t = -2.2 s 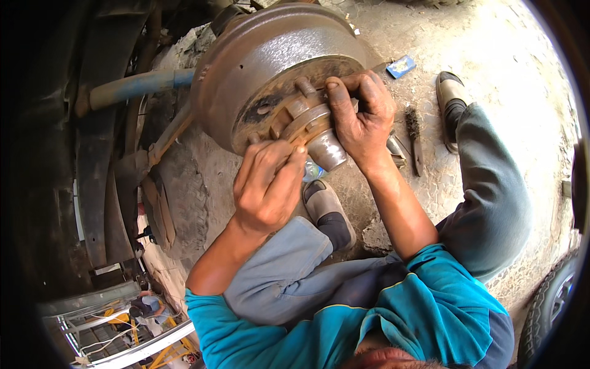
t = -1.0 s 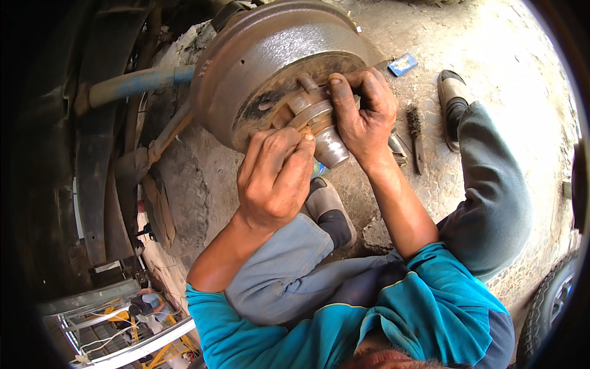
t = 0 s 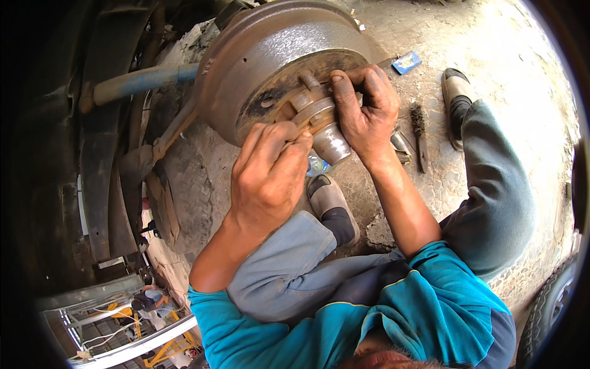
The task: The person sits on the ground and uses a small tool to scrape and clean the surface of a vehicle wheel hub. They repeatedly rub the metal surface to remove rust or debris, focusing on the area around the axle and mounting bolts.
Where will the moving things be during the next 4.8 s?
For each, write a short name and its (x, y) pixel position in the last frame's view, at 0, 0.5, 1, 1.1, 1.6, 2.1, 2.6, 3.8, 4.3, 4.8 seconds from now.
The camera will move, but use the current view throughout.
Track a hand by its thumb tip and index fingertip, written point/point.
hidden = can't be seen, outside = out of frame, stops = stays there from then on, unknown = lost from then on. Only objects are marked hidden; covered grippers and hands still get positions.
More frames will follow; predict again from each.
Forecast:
left hand: (300, 146)/(307, 140) (297, 147)/(300, 142) (306, 140)/(309, 137) (301, 144)/(304, 141) (305, 139)/(307, 136) (299, 147)/(299, 140) (308, 146)/(309, 140) (304, 136)/(304, 132) stops
right hand: (330, 77)/(341, 85) (331, 77)/(341, 84) (331, 77)/(341, 85) (332, 78)/(340, 83) (332, 77)/(342, 85) (333, 81)/(342, 87) (343, 78)/(351, 89) stops

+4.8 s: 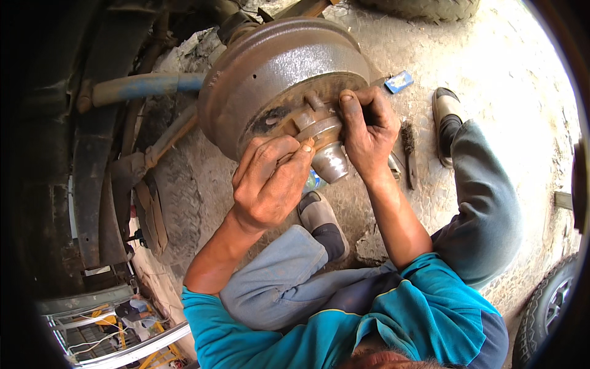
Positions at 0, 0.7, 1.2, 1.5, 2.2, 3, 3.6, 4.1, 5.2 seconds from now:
small piece of brown sandpaper: (307, 143) (298, 143) (296, 155) (297, 155) (296, 152) (299, 147) (294, 155) (306, 140) (303, 144)
left hand: (304, 153)/(306, 148) (290, 151)/(290, 150) (297, 161)/(300, 157) (297, 158)/(300, 157) (297, 157)/(300, 151) (300, 155)/(302, 146) (296, 160)/(298, 151) (305, 151)/(307, 143) (299, 155)/(302, 146)

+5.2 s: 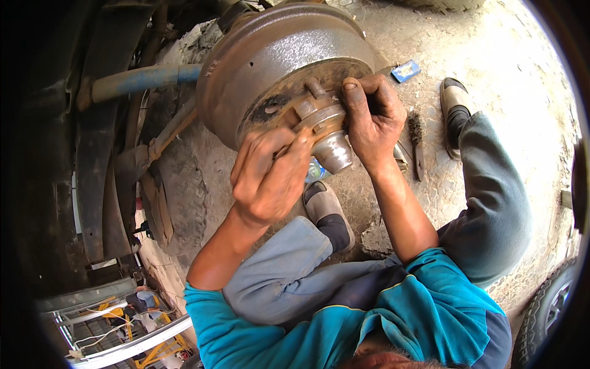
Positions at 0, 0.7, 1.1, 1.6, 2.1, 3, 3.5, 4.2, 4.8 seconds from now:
small piece of brown sandpaper: (305, 133) (297, 142) (299, 137) (307, 128) (297, 140) (292, 145) (306, 128) (308, 133) (212, 99)
left hand: (301, 144)/(303, 135) (299, 145)/(299, 145) (300, 144)/(300, 141) (304, 138)/(307, 134) (298, 146)/(299, 144) (294, 150)/(293, 151) (307, 137)/(308, 137) (308, 144)/(307, 141) (224, 106)/(216, 109)

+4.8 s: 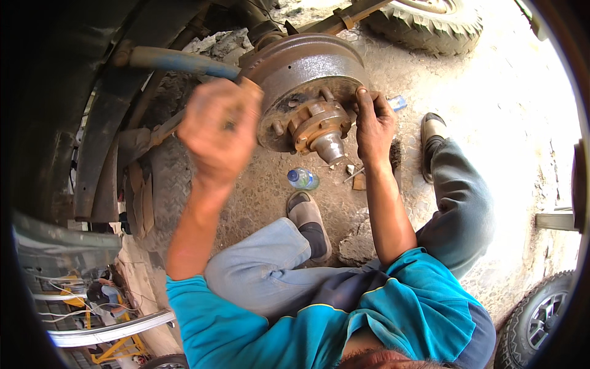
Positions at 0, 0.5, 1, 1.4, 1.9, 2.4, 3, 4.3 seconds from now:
small piece of brown sandpaper: (250, 86) (223, 125) (260, 102) (282, 102) (304, 138) hidden hidden hidden
thin metal scraper blade: hidden hidden (357, 134) (359, 125) (329, 134) (330, 138) hidden hidden
left hand: (257, 94)/(252, 94) (234, 117)/(233, 106) (269, 106)/(263, 89) (287, 111)/(282, 99) (313, 135)/(306, 129) (299, 141)/(294, 133) (254, 41)/(257, 54) (257, 46)/(259, 67)
right hand: (361, 90)/(354, 99) (363, 94)/(349, 97) (358, 105)/(350, 106) (359, 96)/(351, 93) (322, 124)/(322, 127) (343, 112)/(343, 115) (326, 140)/(316, 124) (348, 154)/(327, 143)

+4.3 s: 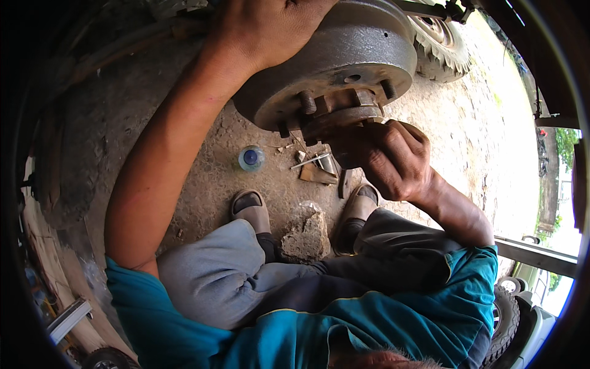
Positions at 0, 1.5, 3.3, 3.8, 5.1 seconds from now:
left hand: outside/(312, 4) outside/(313, 6) outside/(310, 3) outside/(304, 6) outside/(296, 8)

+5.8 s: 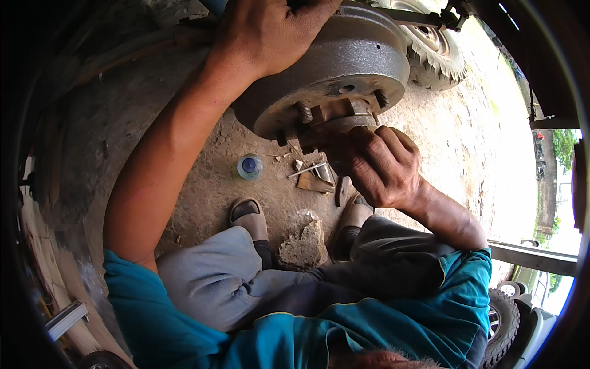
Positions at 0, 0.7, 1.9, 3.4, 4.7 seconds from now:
right hand: (356, 167)/(343, 147) (370, 169)/(359, 151) (360, 160)/(351, 142) (354, 160)/(348, 141) (355, 157)/(346, 139)

